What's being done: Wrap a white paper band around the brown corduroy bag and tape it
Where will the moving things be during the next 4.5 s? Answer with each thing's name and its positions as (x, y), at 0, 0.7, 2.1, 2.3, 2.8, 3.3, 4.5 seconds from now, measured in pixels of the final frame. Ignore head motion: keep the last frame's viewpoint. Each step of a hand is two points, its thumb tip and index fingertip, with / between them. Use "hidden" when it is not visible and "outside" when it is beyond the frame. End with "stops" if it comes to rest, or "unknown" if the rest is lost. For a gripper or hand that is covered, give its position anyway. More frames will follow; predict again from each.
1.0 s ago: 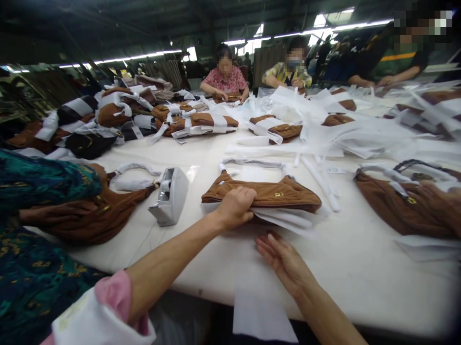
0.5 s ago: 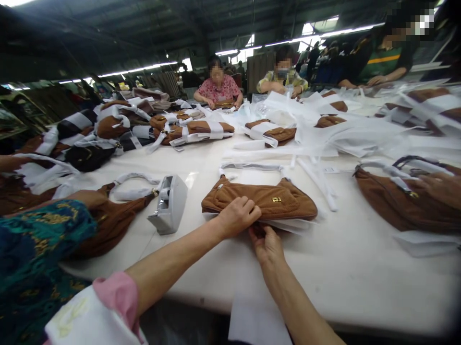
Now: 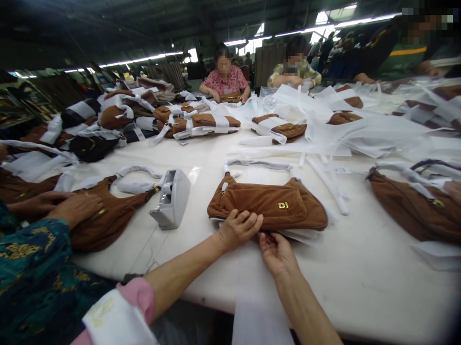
brown corduroy bag: (267, 206) (263, 213) (261, 225) (264, 227) (264, 226) (266, 223) (264, 218)
white paper band: (259, 292) (259, 292) (251, 233) (244, 210) (254, 213) (257, 210) (254, 202)
left hand: (255, 228)/(264, 220) (256, 239)/(265, 232) (248, 267)/(252, 261) (252, 265)/(245, 261) (250, 239)/(246, 246) (262, 214)/(262, 205) (261, 212)/(257, 213)

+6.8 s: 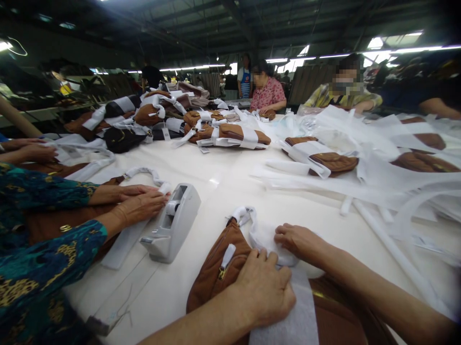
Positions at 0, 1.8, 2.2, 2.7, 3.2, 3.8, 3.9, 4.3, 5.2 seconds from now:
brown corduroy bag: (288, 305) (291, 301) (288, 303) (292, 326) (298, 336) (300, 326) (297, 324) (298, 334) (297, 338)
white paper band: (294, 307) (294, 297) (290, 292) (285, 329) (284, 343) (280, 331) (278, 325) (279, 334) (286, 318)
left hand: (292, 287)/(284, 281) (291, 285)/(288, 272) (290, 285)/(284, 280) (292, 289)/(281, 282) (282, 306)/(283, 298) (266, 299)/(269, 285) (262, 300)/(268, 285) (262, 291)/(261, 283) outside/(311, 337)
right hand: (285, 244)/(279, 247) (299, 239)/(293, 234) (284, 204)/(282, 206) (313, 245)/(291, 237) (325, 332)/(300, 311) outside outside outside outside

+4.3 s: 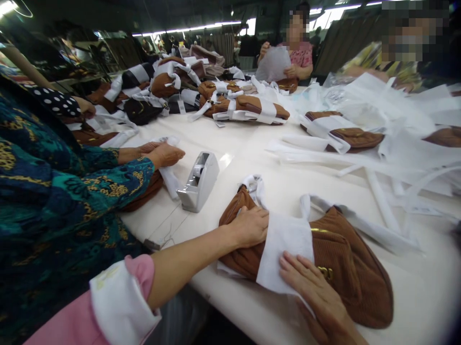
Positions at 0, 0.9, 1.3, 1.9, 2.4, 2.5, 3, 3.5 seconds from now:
white paper band: (285, 251) (292, 242) (295, 248) (291, 248) stops
left hand: (274, 228)/(273, 226) (307, 293)/(309, 252) (306, 285)/(310, 247) (305, 293)/(305, 246) (306, 287)/(305, 242) (305, 284)/(305, 240) (294, 280)/(304, 249) (287, 273)/(303, 248)
right hand: (300, 295)/(284, 274) (305, 315)/(281, 295) (316, 232)/(306, 216) (300, 255)/(304, 230) (315, 291)/(303, 273) (315, 286)/(303, 270) (317, 307)/(298, 294) (306, 299)/(301, 294)

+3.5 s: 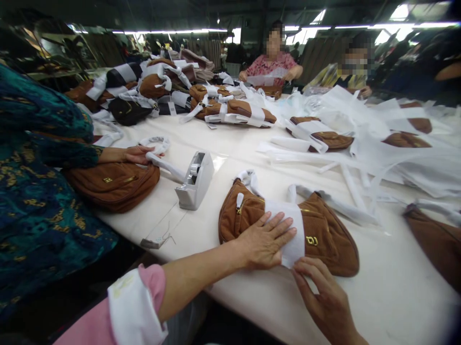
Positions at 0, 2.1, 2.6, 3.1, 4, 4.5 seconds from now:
piece of clear tape: hidden (188, 189) (178, 206) (230, 249) (293, 267) (289, 268)
right hand: (300, 274)/(295, 270) (190, 187)/(192, 187) (178, 202)/(183, 207) (228, 252)/(229, 258) (297, 267)/(295, 279) (294, 267)/(299, 274)

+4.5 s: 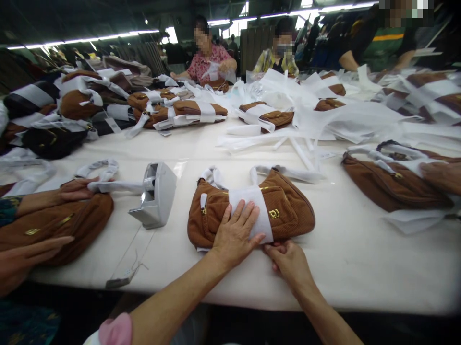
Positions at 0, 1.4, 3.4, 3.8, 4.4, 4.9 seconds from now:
piece of clear tape: hidden hidden (141, 231) (203, 258) (238, 245) (241, 253)
left hand: (263, 235)/(259, 210) (229, 248)/(235, 240) (227, 250)/(230, 239) (230, 252)/(234, 243) (230, 251)/(233, 248) (231, 250)/(232, 248)
right hand: (266, 244)/(273, 248) (291, 245)/(282, 234) (140, 230)/(139, 237) (197, 258)/(203, 271) (236, 240)/(241, 249) (240, 254)/(248, 251)

